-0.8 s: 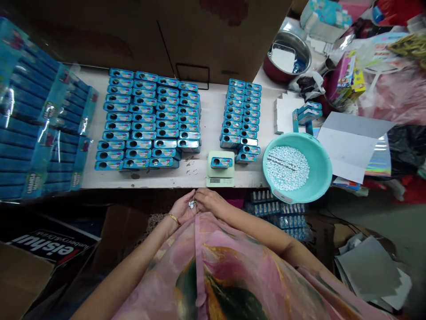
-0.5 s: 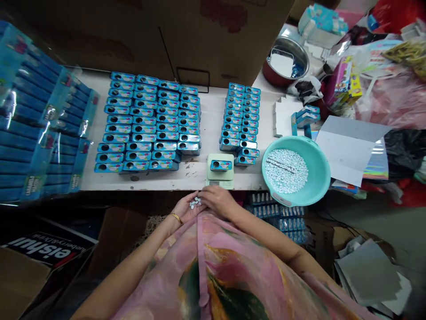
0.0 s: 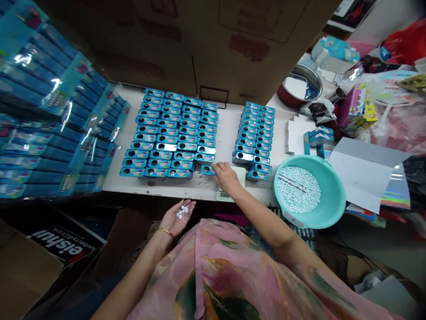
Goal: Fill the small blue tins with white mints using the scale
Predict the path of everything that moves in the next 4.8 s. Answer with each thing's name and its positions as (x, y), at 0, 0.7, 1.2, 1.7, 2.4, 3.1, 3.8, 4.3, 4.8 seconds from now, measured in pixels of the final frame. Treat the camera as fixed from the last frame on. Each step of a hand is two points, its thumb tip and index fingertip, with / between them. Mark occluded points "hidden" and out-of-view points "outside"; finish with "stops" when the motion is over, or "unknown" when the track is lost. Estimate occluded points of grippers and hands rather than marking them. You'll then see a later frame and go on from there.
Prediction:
small blue tin: (210, 170) (231, 178) stops
handful of white mints: (182, 212) (197, 201) hidden hidden hidden hidden hidden hidden hidden
handful of white mints: hidden hidden hidden hidden (294, 196) (261, 201) (220, 208) (212, 205) (213, 204)
left hand: (184, 203)/(188, 201) (202, 194)/(203, 193) (229, 178)/(233, 180) (231, 180)/(234, 179) (232, 191)/(233, 188) (242, 197)/(250, 200) (223, 200)/(225, 200) (215, 198)/(218, 197) (215, 197)/(220, 196)
right hand: (216, 176)/(212, 166) (235, 183)/(233, 172) (254, 197)/(250, 190) (291, 195)/(291, 189) (290, 191)/(292, 190) (237, 211)/(234, 208) (228, 201)/(222, 201) (229, 177)/(222, 177) (230, 181)/(224, 181)

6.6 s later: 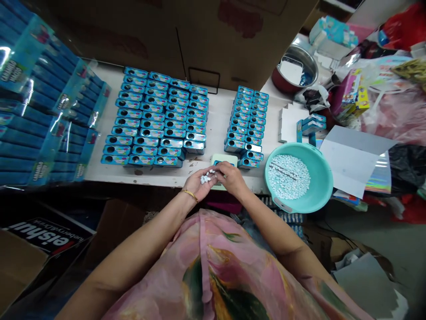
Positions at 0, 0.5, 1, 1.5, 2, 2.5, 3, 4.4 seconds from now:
handful of white mints: (206, 178) (210, 169) (201, 184) (192, 207) (199, 192) (194, 199) (192, 203) (195, 203)
left hand: (210, 170)/(212, 166) (212, 167)/(212, 160) (202, 175)/(207, 172) (196, 198)/(197, 198) (202, 182)/(211, 178) (197, 187)/(207, 183) (197, 193)/(204, 189) (196, 188)/(209, 187)
right hand: (216, 173)/(210, 172) (222, 167)/(216, 164) (208, 184)/(202, 177) (197, 207)/(196, 204) (220, 167)/(217, 165) (200, 201)/(195, 197) (200, 205)/(196, 202) (198, 205)/(193, 202)

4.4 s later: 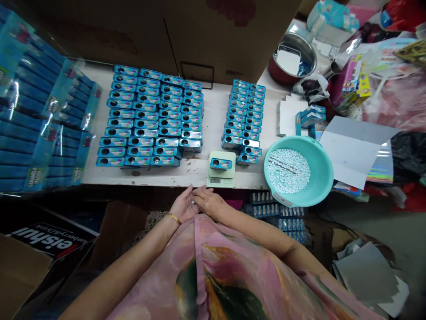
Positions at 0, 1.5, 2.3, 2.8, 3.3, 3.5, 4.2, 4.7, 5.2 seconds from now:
handful of white mints: hidden hidden hidden (260, 179) (204, 189) (203, 186) (183, 194) (182, 195) (195, 192)
left hand: (194, 187)/(207, 185) (191, 190)/(201, 188) (197, 187)/(205, 186) (218, 182)/(227, 184) (209, 181)/(212, 177) (204, 179)/(208, 176) (184, 188)/(188, 183) (184, 189)/(187, 184) (197, 189)/(203, 180)
right hand: (197, 204)/(192, 201) (217, 164)/(212, 163) (277, 168)/(277, 168) (260, 170)/(258, 172) (209, 183)/(206, 185) (215, 168)/(210, 167) (235, 165)/(230, 164) (229, 164)/(225, 163) (224, 168)/(220, 165)

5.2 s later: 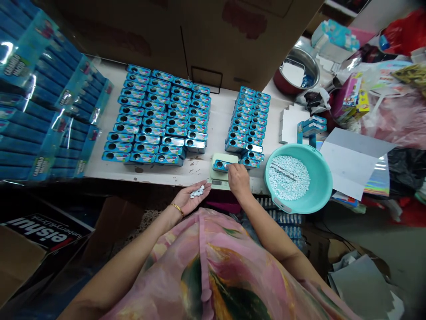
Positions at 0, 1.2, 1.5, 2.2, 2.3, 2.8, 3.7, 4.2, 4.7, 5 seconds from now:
handful of white mints: (197, 192) (200, 196) (201, 183) (190, 208) (190, 208) (195, 196) (179, 203) (196, 201) (195, 192) (192, 195)
left hand: (200, 189)/(205, 181) (205, 194)/(212, 183) (205, 183)/(210, 172) (197, 207)/(205, 193) (197, 206)/(205, 192) (199, 195)/(206, 183) (183, 200)/(188, 188) (201, 197)/(207, 185) (203, 188)/(210, 174) (199, 188)/(205, 181)
right hand: (227, 170)/(223, 167) (208, 192)/(204, 190) (222, 166)/(217, 164) (198, 209)/(197, 204) (199, 208)/(197, 204) (220, 168)/(216, 168) (249, 168)/(245, 165) (206, 196)/(201, 190) (221, 166)/(216, 166) (218, 169)/(214, 168)

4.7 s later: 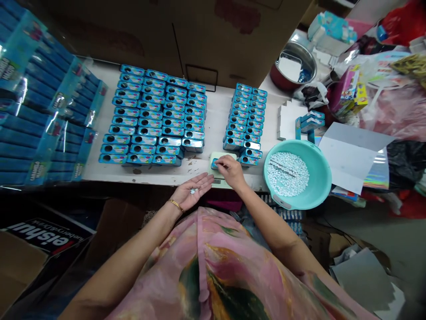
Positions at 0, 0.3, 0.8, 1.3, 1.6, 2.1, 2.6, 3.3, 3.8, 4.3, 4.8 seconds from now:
small blue tin: (220, 164) (220, 164) (220, 164) (190, 151) stops
small blue tin: (234, 141) (234, 141) (234, 141) (234, 141) (231, 141) (221, 167) (223, 166) (223, 166) (188, 161) stops
small blue tin: (235, 133) (235, 133) (235, 133) (235, 133) (235, 133) (235, 133) (235, 133) (235, 133) (235, 133) (231, 138) (223, 167)
handful of white mints: (194, 191) (191, 195) (171, 199) (161, 200) (170, 195) (189, 192) (190, 196) (192, 202) (175, 196) (177, 196) (186, 193)
left hand: (201, 187)/(208, 173) (197, 187)/(203, 180) (175, 193)/(177, 187) (165, 194)/(168, 186) (175, 188)/(177, 183) (190, 182)/(195, 181) (191, 190)/(203, 188) (193, 192)/(197, 193) (177, 188)/(181, 188) (178, 187)/(181, 187) (188, 186)/(191, 185)
right hand: (219, 165)/(214, 165) (216, 168)/(212, 167) (222, 170)/(221, 160) (216, 145)/(214, 141) (232, 146)/(230, 146) (212, 177)/(209, 174) (190, 207)/(186, 204) (208, 188)/(204, 179) (191, 168)/(188, 158) (233, 139)/(231, 140) (227, 169)/(225, 164)

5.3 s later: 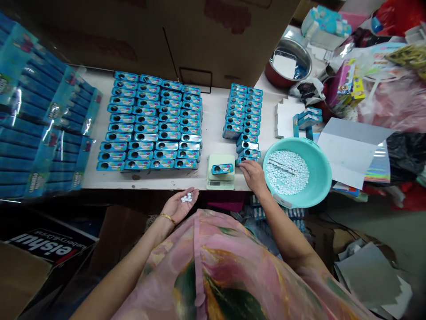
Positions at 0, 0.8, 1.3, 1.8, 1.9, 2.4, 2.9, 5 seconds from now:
small blue tin: (223, 169) (221, 168) (212, 168) (217, 168) (217, 168) (217, 174) (222, 170) (226, 166)
handful of white mints: (186, 197) (192, 190) (198, 183) (204, 177) (204, 175) (204, 177) (205, 176) (193, 203)
left hand: (187, 193)/(192, 186) (191, 183)/(197, 180) unknown
right hand: (242, 167)/(238, 164) (225, 172)/(223, 164) (208, 183)/(199, 179) (214, 182)/(204, 178) (215, 182)/(205, 178) (225, 177)/(216, 169) (220, 182)/(211, 176) unknown

